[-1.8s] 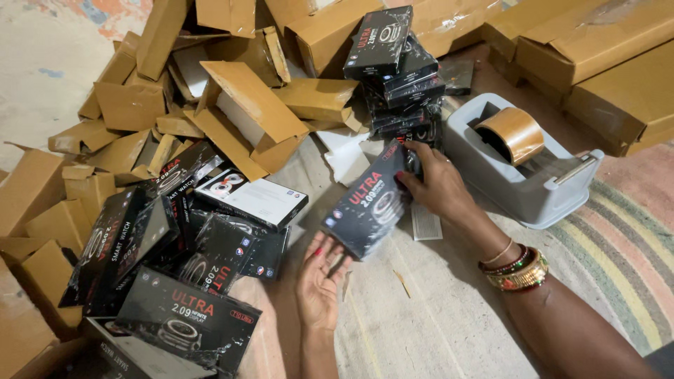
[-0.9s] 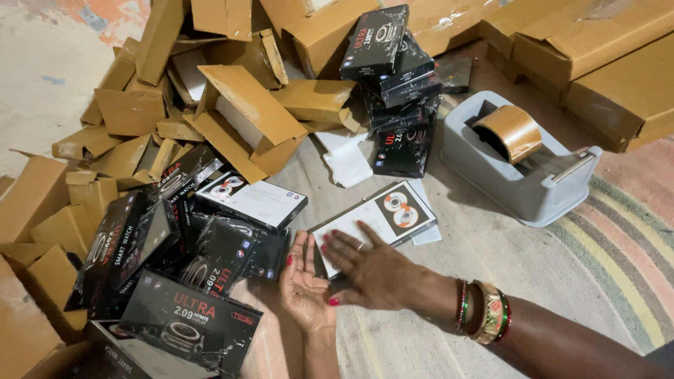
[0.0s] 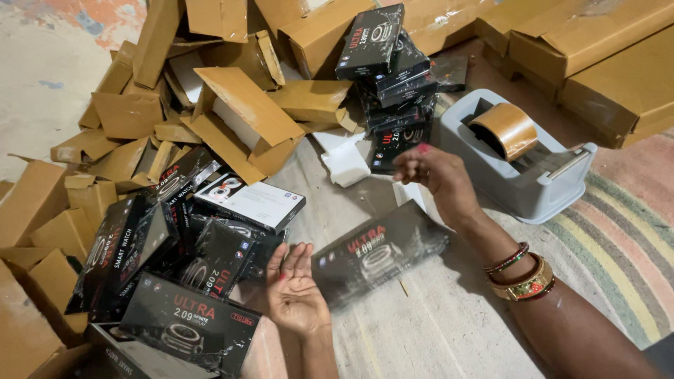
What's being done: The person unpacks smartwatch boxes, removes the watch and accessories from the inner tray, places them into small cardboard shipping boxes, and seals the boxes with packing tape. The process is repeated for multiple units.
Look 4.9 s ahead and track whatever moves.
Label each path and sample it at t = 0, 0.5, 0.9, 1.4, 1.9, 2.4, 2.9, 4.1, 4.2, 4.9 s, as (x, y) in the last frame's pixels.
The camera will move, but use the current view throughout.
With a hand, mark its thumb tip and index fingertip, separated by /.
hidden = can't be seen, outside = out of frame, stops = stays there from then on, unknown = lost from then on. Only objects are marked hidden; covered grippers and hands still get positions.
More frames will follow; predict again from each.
black smartwatch box: (379, 254) (389, 257) (376, 268) (384, 183) (475, 122) (457, 109) (321, 213) (369, 263) (382, 257) (370, 232)
cardboard box with long top flaps: (243, 121) (243, 121) (243, 121) (245, 120) (320, 127) (391, 254) (392, 283) (370, 249) (370, 251) (378, 248)
left hand: (281, 278)/(282, 246) (287, 261)/(303, 239) (305, 255)/(310, 241) (288, 146)/(247, 145) (286, 201)/(289, 207) (333, 274)/(336, 260) (359, 267)/(349, 242) (347, 262)/(336, 230) (360, 270)/(346, 227) (338, 268)/(308, 211)
right hand: (417, 155)/(397, 164) (345, 293)/(330, 253) (397, 256)/(392, 221) (419, 182)/(418, 177) (504, 138)/(483, 139) (492, 137)/(468, 111) (370, 211)/(354, 197) (392, 269)/(357, 233) (381, 241)/(373, 207) (413, 238)/(419, 172)

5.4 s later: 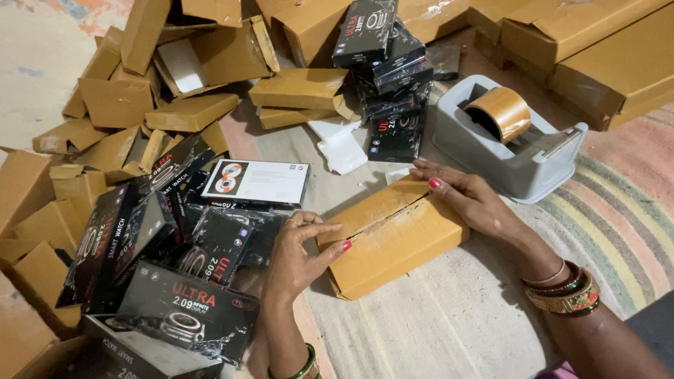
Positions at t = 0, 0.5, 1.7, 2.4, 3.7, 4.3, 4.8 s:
cardboard box with long top flaps: (392, 234) (394, 227) (394, 225) (393, 225) (393, 220) (393, 220) (385, 231)
left hand: (343, 249)/(337, 227) (404, 246)/(385, 212) (430, 257)/(380, 206) (418, 260)/(363, 196) (376, 269)/(332, 189) (399, 257)/(342, 197) (345, 242)/(323, 246)
right hand: (433, 188)/(416, 174) (430, 199)/(413, 187) (592, 134)/(597, 126) (618, 164)/(627, 161) (374, 268)/(360, 226) (355, 254)/(337, 206) (394, 190)/(419, 152)

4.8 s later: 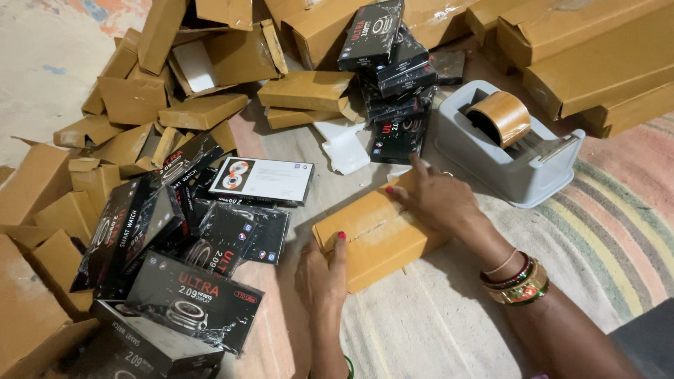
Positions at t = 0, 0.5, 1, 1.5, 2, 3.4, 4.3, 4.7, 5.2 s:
cardboard box with long top flaps: (381, 230) (366, 193) (375, 204) (371, 209) (382, 207) (617, 51) (609, 37) stops
black smartwatch box: (261, 180) (261, 180) (261, 180) (261, 180) (261, 180) (261, 180) (261, 180) (261, 178) (337, 172)
left hand: (342, 239)/(321, 243) (317, 250)/(305, 233) (341, 237)/(310, 209) (334, 233)/(323, 222) (330, 230)/(329, 224) (347, 233)/(342, 224) (343, 235)/(340, 226) (299, 184)/(312, 193) (316, 197)/(344, 203)
right hand: (391, 189)/(417, 154) (429, 161)/(419, 133) (338, 267)/(324, 213) (395, 192)/(398, 161) (376, 250)/(352, 217) (566, 88)/(583, 12) (356, 197)/(358, 184) (369, 181)/(367, 173) (361, 201)/(340, 169)

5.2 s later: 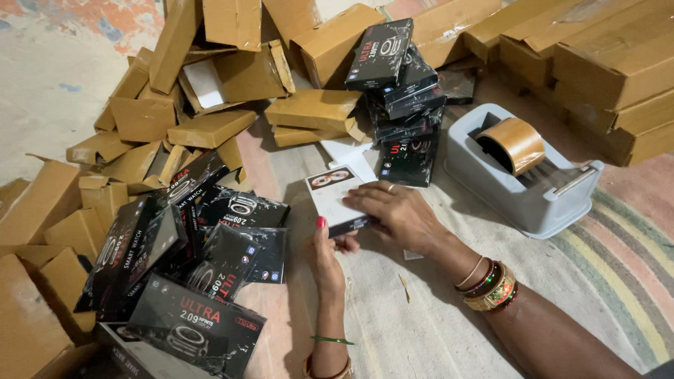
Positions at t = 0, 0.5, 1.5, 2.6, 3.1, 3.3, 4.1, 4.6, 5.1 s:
black smartwatch box: (340, 200) (343, 204) (372, 229) (401, 230) (407, 218) (410, 207) (454, 194) (462, 192) (466, 198)
flat cardboard box with end flap: (313, 109) (313, 109) (313, 109) (303, 121) (338, 286) (340, 291) (316, 299) (348, 281) (341, 287)
left hand: (320, 224)/(349, 229) (297, 217)/(305, 214) (319, 221)/(317, 244) (340, 133)/(340, 102) (387, 300)/(385, 262) (418, 320)/(398, 282) (397, 288)/(372, 251) (423, 261)/(403, 235) (420, 278)/(371, 215)
right hand: (365, 228)/(344, 196) (393, 171)/(383, 154) (395, 181)/(406, 184) (440, 256)/(395, 204) (436, 251)/(413, 188) (432, 234)/(418, 168) (497, 209)/(506, 165) (510, 208)/(520, 167) (516, 209)/(509, 171)

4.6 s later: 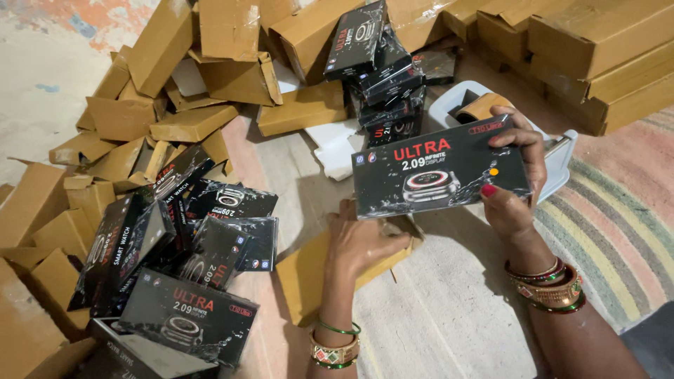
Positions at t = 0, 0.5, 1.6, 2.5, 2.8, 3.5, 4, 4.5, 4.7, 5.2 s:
black smartwatch box: (440, 168) (443, 175) (412, 195) (383, 227) (389, 230) (386, 231) hidden hidden hidden hidden
flat cardboard box with end flap: (337, 265) (330, 271) (323, 271) (324, 267) (326, 268) (323, 269) (332, 268) stops
left hand: (409, 242)/(389, 218) (407, 259)/(358, 200) (386, 273)/(348, 189) (392, 269)/(355, 188) (397, 268)/(360, 186) (395, 267)/(356, 185) (402, 267)/(371, 194) (409, 264)/(367, 198) (404, 268)/(358, 195) (402, 263)/(373, 202)
right hand: (489, 184)/(499, 145) (496, 186)/(488, 149) (461, 175)/(443, 151) (386, 229)/(388, 229) (391, 224)/(389, 228) (387, 229)/(384, 232) (393, 223)/(399, 193) (390, 224)/(390, 212) (388, 226)/(390, 216) (393, 236)/(385, 218)

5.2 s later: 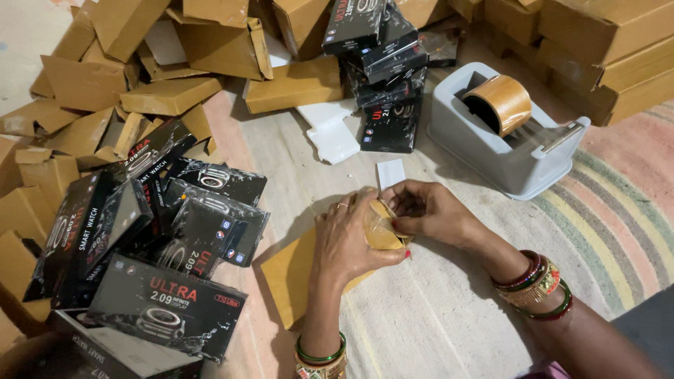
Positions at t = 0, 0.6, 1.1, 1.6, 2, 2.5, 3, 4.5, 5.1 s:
flat cardboard box with end flap: (331, 261) (331, 263) (329, 263) (343, 257) (344, 254) (344, 254) (351, 259) (319, 265) (317, 267)
left hand: (403, 254)/(373, 190) (402, 259)/(366, 186) (397, 259)/(382, 214) (416, 249)/(399, 208) (416, 250)/(397, 209) (417, 249)/(400, 210) (391, 267)/(402, 214) (358, 234)/(360, 207) (341, 198)/(341, 196)
right hand: (393, 225)/(385, 206) (391, 232)/(375, 209) (402, 227)/(391, 193) (533, 167)/(551, 154) (537, 120)/(534, 133) (580, 150)/(582, 156) (578, 170)/(579, 163) (363, 220)/(396, 166) (370, 249)/(359, 228)

